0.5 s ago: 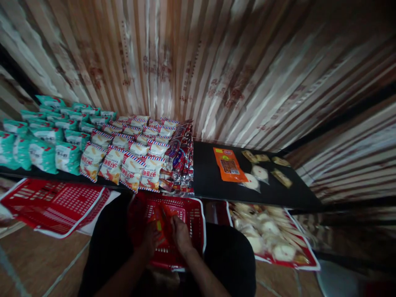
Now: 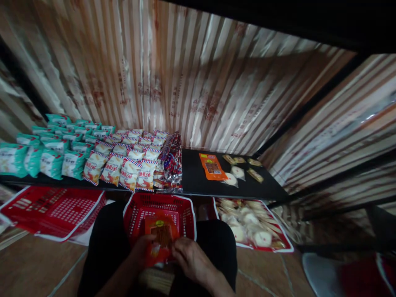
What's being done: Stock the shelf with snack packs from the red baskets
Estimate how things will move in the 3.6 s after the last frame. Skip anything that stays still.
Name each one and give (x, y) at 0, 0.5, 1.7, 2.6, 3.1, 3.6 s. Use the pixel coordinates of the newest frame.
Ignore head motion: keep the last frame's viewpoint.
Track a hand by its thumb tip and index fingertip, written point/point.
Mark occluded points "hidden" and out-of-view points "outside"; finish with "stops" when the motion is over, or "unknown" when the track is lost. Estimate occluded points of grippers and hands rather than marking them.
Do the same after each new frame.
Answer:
orange snack stick pack: (160, 238) (186, 256) (211, 175) (213, 162) (205, 155) (198, 149)
left hand: (158, 236)/(161, 237) (178, 249)/(185, 242) (204, 176)/(201, 171) (206, 169)/(199, 163) unknown
right hand: (175, 251)/(173, 259) (204, 235)/(203, 241) (212, 173)/(208, 171) unknown

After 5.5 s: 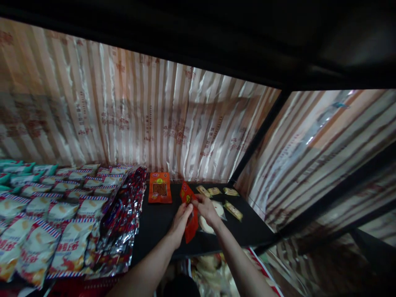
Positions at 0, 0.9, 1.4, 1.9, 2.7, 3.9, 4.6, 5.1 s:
orange snack stick pack: (190, 211) (174, 212) (163, 197) (161, 192) stops
left hand: (189, 205)/(191, 203) (167, 211)/(169, 209) (160, 203)/(154, 194) (158, 197)/(156, 191) (162, 201)/(158, 195) unknown
right hand: (193, 201)/(189, 198) (183, 208)/(183, 207) (171, 195)/(170, 192) (169, 190)/(171, 188) (169, 190)/(168, 189) (129, 264)/(123, 261) outside unknown

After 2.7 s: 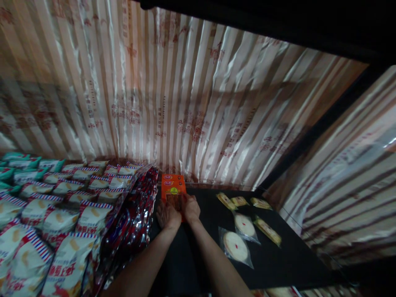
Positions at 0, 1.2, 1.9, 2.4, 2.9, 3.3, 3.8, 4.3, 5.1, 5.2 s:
orange snack stick pack: hidden outside outside outside outside outside outside outside (185, 232) (181, 222)
right hand: (184, 197)/(183, 195) outside outside unknown

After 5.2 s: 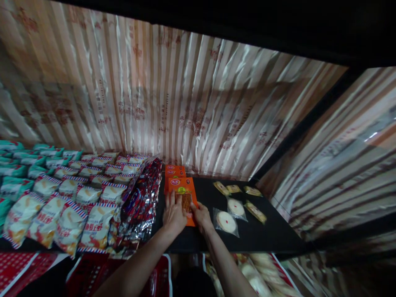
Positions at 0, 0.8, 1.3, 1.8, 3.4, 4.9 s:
orange snack stick pack: (182, 200) (177, 191) (177, 191) (177, 189) (176, 193) (176, 193)
left hand: (181, 210)/(179, 195) (178, 205)/(176, 197) (177, 206)/(176, 198) (180, 209)/(177, 194) outside unknown
right hand: (190, 202)/(188, 202) (186, 191)/(190, 188) (185, 193)/(187, 194) (178, 187)/(178, 180) (154, 261)/(151, 267) unknown

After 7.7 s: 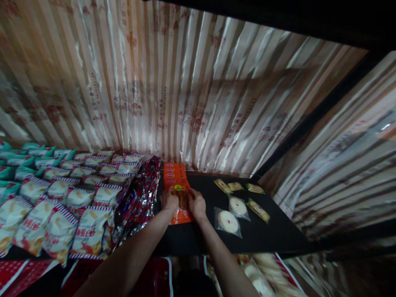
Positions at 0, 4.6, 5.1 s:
orange snack stick pack: hidden outside (186, 244)
left hand: (173, 197)/(172, 188) outside unknown
right hand: (191, 194)/(188, 189) (191, 296)/(188, 272) (197, 224)/(194, 215)

